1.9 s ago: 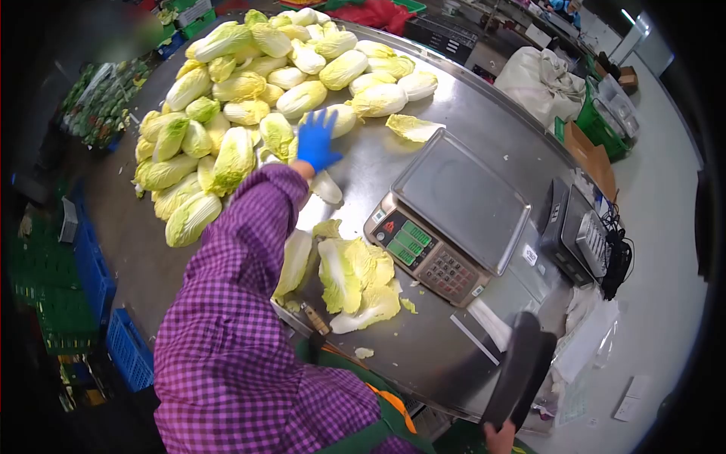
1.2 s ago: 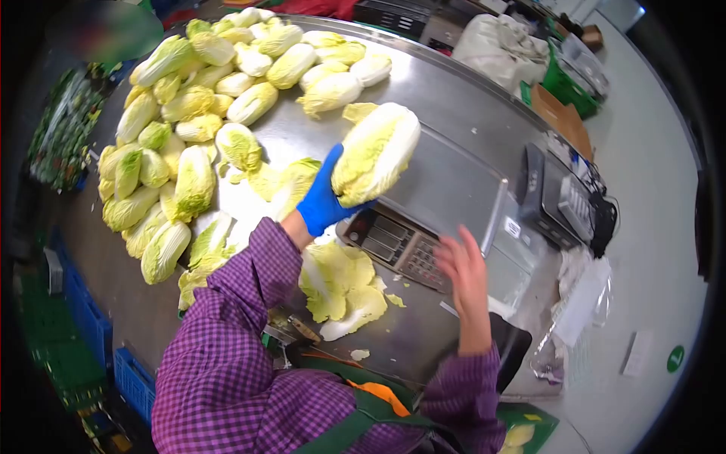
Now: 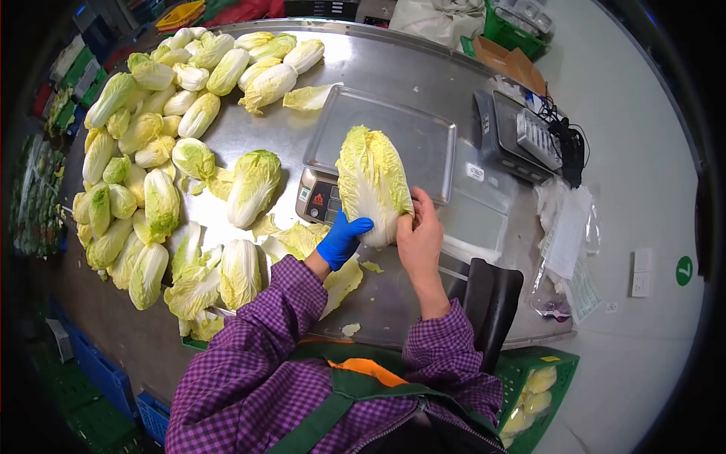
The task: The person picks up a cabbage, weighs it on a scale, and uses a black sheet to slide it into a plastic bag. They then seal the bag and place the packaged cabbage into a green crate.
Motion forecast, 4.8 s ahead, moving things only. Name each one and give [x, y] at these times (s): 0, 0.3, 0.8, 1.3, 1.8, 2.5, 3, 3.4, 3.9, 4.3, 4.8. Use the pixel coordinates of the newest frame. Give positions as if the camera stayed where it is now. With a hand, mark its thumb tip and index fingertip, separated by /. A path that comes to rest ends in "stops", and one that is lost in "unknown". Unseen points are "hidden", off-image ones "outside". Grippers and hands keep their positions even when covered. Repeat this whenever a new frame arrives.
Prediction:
napa cabbage: [373, 185] [400, 199] [392, 141] [389, 146] [386, 149] [250, 266] [302, 256] [308, 238] [426, 335] [511, 311] [484, 302]
curved black plastic sheet: [490, 306] [490, 306] [490, 306] [490, 306] [490, 306] [490, 306] [490, 306] [490, 306] [490, 306] [486, 345] [492, 316]
pale yellow cabbage leaf: [402, 199] [475, 194] [456, 215] [293, 287] [270, 298] hidden hidden hidden hidden hidden hidden
pale yellow cabbage leaf: hidden hidden hidden hidden hidden hidden [340, 233] [406, 236] [322, 267] stops
left hand: [368, 221]/[372, 195] [377, 224]/[390, 210] [375, 157]/[365, 118] [294, 287]/[291, 280] [274, 300]/[272, 289] [267, 317]/[262, 285] [324, 294]/[293, 258] [307, 275]/[317, 248] [399, 299]/[407, 304] [471, 331]/[491, 330] [478, 260]/[486, 269]
right hand: [407, 209]/[415, 192] [462, 210]/[460, 206] [436, 238]/[433, 234] [334, 294]/[334, 284] [399, 137]/[402, 143] [263, 280]/[265, 233] [334, 276]/[337, 245] [381, 266]/[379, 251] [456, 355]/[439, 294] [521, 323]/[511, 310] [508, 305]/[499, 296]

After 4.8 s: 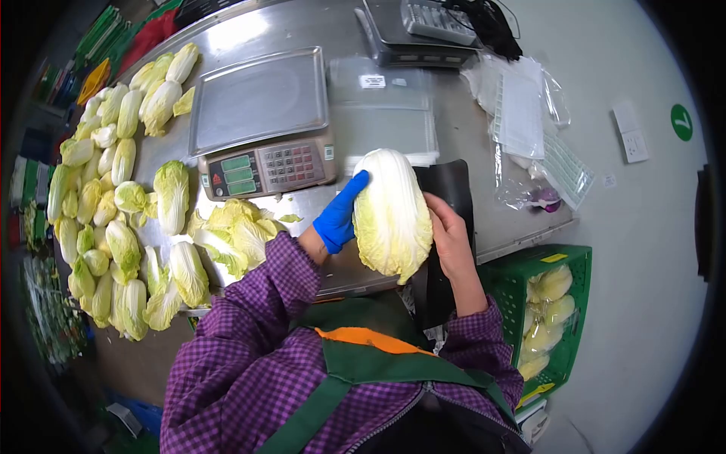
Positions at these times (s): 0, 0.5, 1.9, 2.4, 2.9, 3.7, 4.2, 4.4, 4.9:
napa cabbage: [391, 215] [293, 238] [257, 227] [447, 209] [446, 224] [443, 247] hidden hidden hidden
curved black plastic sheet: [440, 233] [440, 233] [440, 233] [439, 257] [445, 246] [440, 276] [415, 262] [407, 259] [398, 249]
clear plastic bag with label: [383, 116] [383, 116] [383, 116] [383, 116] [383, 116] [394, 147] [400, 150] [397, 145] [391, 153]
left hand: [358, 168]/[390, 175] [297, 223]/[291, 182] [220, 237]/[216, 203] [432, 248]/[400, 208] [443, 263]/[437, 231] [395, 194]/[396, 189] [397, 201]/[402, 193] [388, 188]/[392, 171] [366, 186]/[341, 172]
right hand: [425, 209]/[414, 200] [344, 219]/[341, 198] [258, 262]/[269, 205] [452, 215]/[461, 202] [439, 250]/[469, 218] [432, 306]/[470, 272] [406, 270]/[436, 226] [399, 266]/[427, 222] [394, 249]/[419, 212]

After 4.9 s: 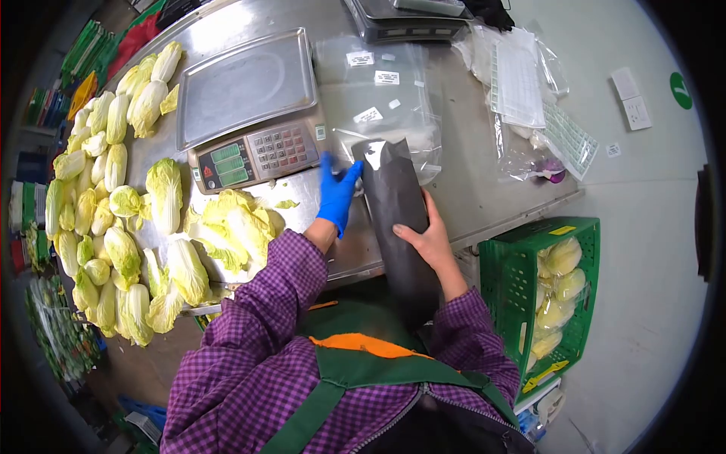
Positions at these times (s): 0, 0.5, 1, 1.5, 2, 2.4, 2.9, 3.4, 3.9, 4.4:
napa cabbage: hidden hidden hidden [372, 171] [385, 214] [380, 219] [380, 219] [380, 219] [380, 219] [388, 259]
curved black plastic sheet: [400, 227] [381, 224] [387, 215] [385, 219] [576, 169] [428, 111] stops
clear plastic bag with label: [386, 127] [388, 137] [388, 173] [392, 153] [381, 225] [394, 251] [391, 261] [388, 252] [386, 246] [400, 262]
thin adhesive backing strip: hidden hidden hidden hidden hidden [403, 304] [383, 329] hidden hidden hidden
left hand: [361, 163]/[334, 151] [376, 197]/[370, 186] [335, 215]/[345, 218] [348, 199]/[357, 147] [387, 283]/[393, 274] [358, 306]/[359, 305] [363, 308]/[370, 310] [353, 304]/[360, 304] [347, 287]/[354, 280] [374, 294]/[383, 269]
right hand: [396, 227]/[419, 187] [415, 190]/[419, 184] [434, 229]/[427, 232] [426, 234]/[436, 205] [646, 342]/[662, 337] [435, 299]/[458, 271] [396, 331]/[400, 320] [426, 354]/[428, 351] [431, 290]/[429, 282] [433, 283]/[428, 291]

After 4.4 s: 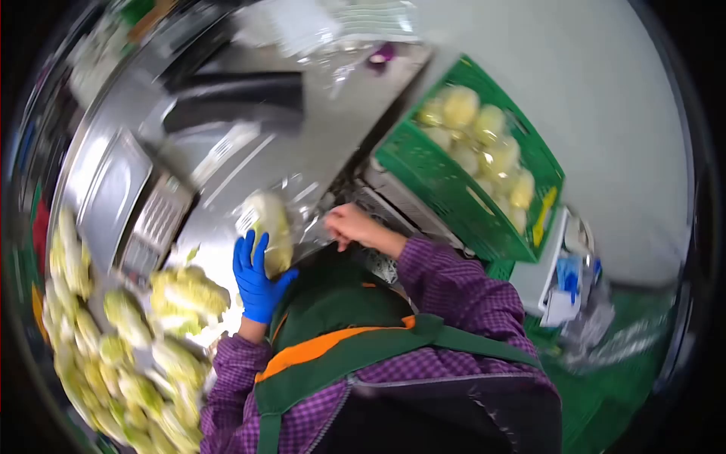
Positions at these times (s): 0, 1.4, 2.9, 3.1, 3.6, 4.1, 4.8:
napa cabbage: [265, 229] [526, 188] hidden hidden hidden hidden hidden
napa cabbage: [76, 268] [76, 268] [76, 268] [74, 264] [73, 271] [84, 248] [86, 246]
curved black plastic sheet: [236, 102] [236, 102] [205, 177] [198, 175] [217, 177] [241, 170] [277, 166]
clear plastic bag with label: [278, 225] [535, 182] hidden hidden hidden hidden hidden
pale yellow cabbage leaf: [83, 250] [83, 250] [83, 250] [83, 250] [66, 246] [84, 250] [84, 250]
left hand: [278, 265]/[257, 240] [357, 256]/[350, 246] [86, 280]/[64, 281] [85, 271]/[66, 271] [71, 277]/[73, 271] [106, 275]/[89, 276] [80, 246]/[68, 253]
right hand: [328, 219]/[331, 229] [527, 176]/[533, 169] [209, 189]/[208, 175] [211, 192]/[210, 177] [222, 201]/[217, 186] [264, 216]/[252, 186] [285, 141]/[283, 117]

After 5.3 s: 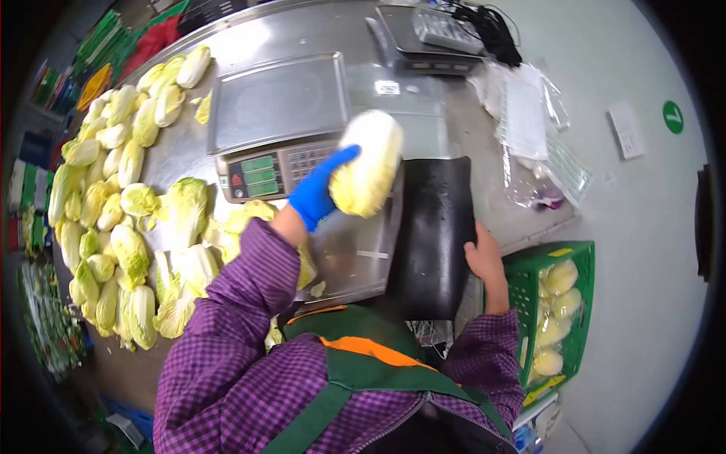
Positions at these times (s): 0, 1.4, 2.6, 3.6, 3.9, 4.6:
napa cabbage: [366, 162] hidden hidden hidden [410, 203] [410, 218]
curved black plastic sheet: [431, 238] [450, 256] [434, 287] [420, 246] [447, 239] [581, 261]
clear plastic bag with label: [363, 252] [363, 252] [443, 200] [389, 217] [383, 211] [413, 237]
left hand: [354, 150]/[370, 152] [452, 248]/[427, 213] [431, 218]/[421, 183] [382, 246]/[386, 251] [351, 224]/[348, 187] [408, 264]/[425, 252]
right hand: [472, 244]/[475, 218] [462, 231]/[477, 214] [436, 286]/[464, 250] [457, 254]/[453, 257] [474, 236]/[466, 217] [636, 381]/[651, 374]

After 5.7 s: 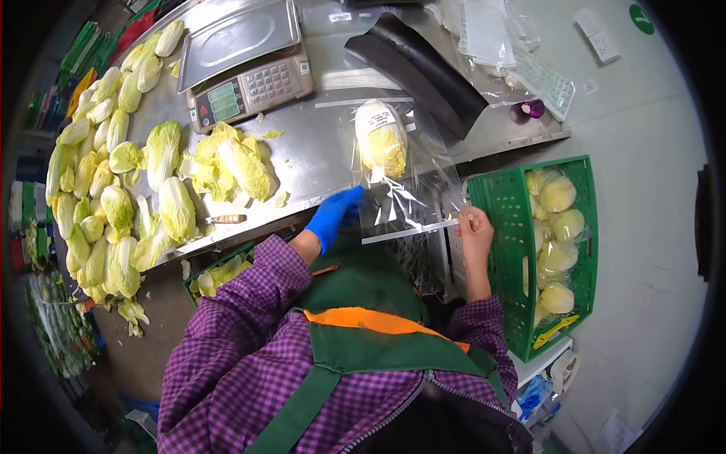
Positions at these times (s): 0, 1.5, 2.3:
clear plastic bag with label: [399, 170] [387, 155] [399, 153]
left hand: [361, 195]/[365, 196] [354, 211]/[373, 199] [373, 189]/[389, 152]
right hand: [458, 216]/[459, 211] [437, 202]/[434, 186] [430, 177]/[419, 192]

